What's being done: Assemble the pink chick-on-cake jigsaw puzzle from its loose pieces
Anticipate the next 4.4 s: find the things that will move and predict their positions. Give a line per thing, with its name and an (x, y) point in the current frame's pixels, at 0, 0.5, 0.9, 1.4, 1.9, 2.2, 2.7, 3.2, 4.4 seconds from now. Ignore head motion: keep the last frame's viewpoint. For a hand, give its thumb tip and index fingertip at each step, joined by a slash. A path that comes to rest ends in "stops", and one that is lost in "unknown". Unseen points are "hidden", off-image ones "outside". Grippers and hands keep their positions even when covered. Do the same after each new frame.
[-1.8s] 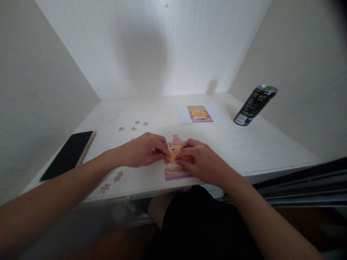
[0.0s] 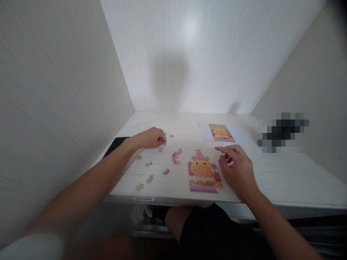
pink jigsaw edge piece: (174, 159) (174, 159) (174, 159) (174, 159) (176, 158) (188, 164) (194, 175) (194, 175) (192, 173)
left hand: (161, 143)/(165, 145) (172, 149)/(172, 151) (173, 157)/(179, 157) (175, 157)/(178, 160) (173, 158)/(179, 155) (183, 166)/(186, 166) (194, 180)/(196, 181) (193, 179)/(196, 180) (178, 155)/(181, 156)
right hand: (222, 156)/(215, 149) (219, 158)/(212, 152) (217, 159)/(209, 154) (215, 159)/(208, 153) (215, 160)/(207, 153) (212, 161)/(204, 158) (208, 172)/(199, 170) (205, 180)/(198, 182) (227, 158)/(218, 152)

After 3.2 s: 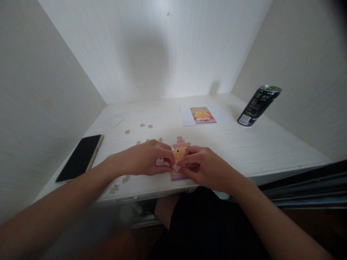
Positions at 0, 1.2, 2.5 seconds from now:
orange and pink jigsaw piece: (159, 155) (159, 155) (183, 139)
left hand: (171, 170)/(175, 170) (155, 146)/(159, 147) (180, 144)/(180, 138)
right hand: (184, 168)/(177, 172) (205, 141)/(194, 136) (179, 147)/(180, 146)

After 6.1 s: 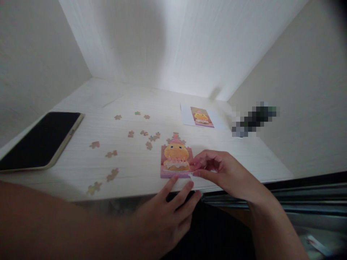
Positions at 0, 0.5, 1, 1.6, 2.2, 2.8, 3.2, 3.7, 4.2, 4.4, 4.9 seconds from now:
left hand: (185, 237)/(191, 217) (184, 230)/(185, 216) (185, 226)/(186, 214) (181, 228)/(183, 214) (180, 228)/(182, 212) (182, 226)/(183, 213) (183, 227)/(183, 213) (185, 223)/(188, 209) (188, 220)/(190, 202) (176, 240)/(191, 234) (180, 259)/(190, 250)
right hand: (193, 174)/(191, 169) (191, 172)/(190, 168) (192, 174)/(195, 166) (191, 174)/(196, 168) (191, 168)/(201, 166) (191, 173)/(184, 156) (189, 173)/(187, 167) (186, 166)/(182, 151) (181, 136)/(179, 131) (134, 133)/(138, 128) (128, 140)/(123, 134)

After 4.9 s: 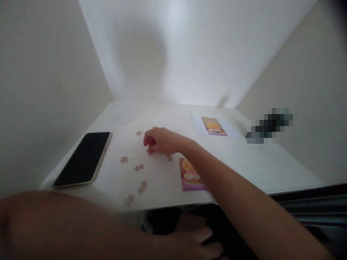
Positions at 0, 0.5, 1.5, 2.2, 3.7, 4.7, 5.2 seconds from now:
dusty pink jigsaw piece: (150, 151) (149, 155) (206, 143) (205, 156) stops
pink and tan jigsaw piece: (164, 146) (164, 146) (164, 146) (164, 146) (164, 146) (166, 145) (177, 147)
right hand: (151, 153)/(146, 147) (153, 157)/(149, 152) (203, 145)/(202, 147) (204, 155)/(204, 157) unknown

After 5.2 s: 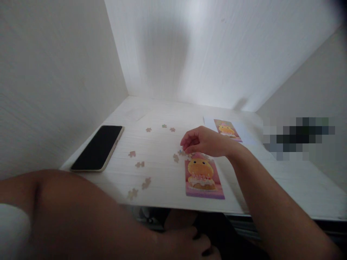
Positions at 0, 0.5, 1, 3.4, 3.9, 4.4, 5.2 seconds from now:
pink and tan jigsaw piece: (184, 147) (184, 153) (187, 155) (187, 159) stops
left hand: outside/(210, 256) outside outside outside outside outside outside
right hand: (187, 153)/(184, 149) (189, 155)/(183, 153) (188, 157)/(183, 155) (188, 148)/(181, 146) (186, 147)/(180, 145) (182, 146)/(177, 143) (184, 143)/(179, 141)

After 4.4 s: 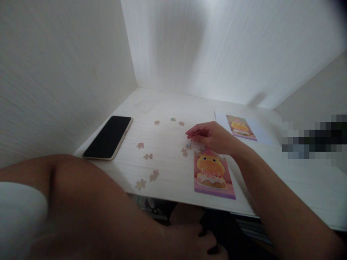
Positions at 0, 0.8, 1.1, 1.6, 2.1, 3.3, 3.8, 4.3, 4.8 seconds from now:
left hand: (206, 259)/(215, 258) outside/(216, 259) outside/(214, 259) outside (206, 259)/outside outside/(197, 258) outside stops
right hand: (192, 140)/(187, 137) (193, 138)/(188, 135) (193, 139)/(189, 137) (191, 142)/(188, 139) (189, 143)/(189, 138) (197, 130)/(199, 129) (194, 143)/(187, 142) (191, 142)/(185, 139) (193, 145)/(183, 142)

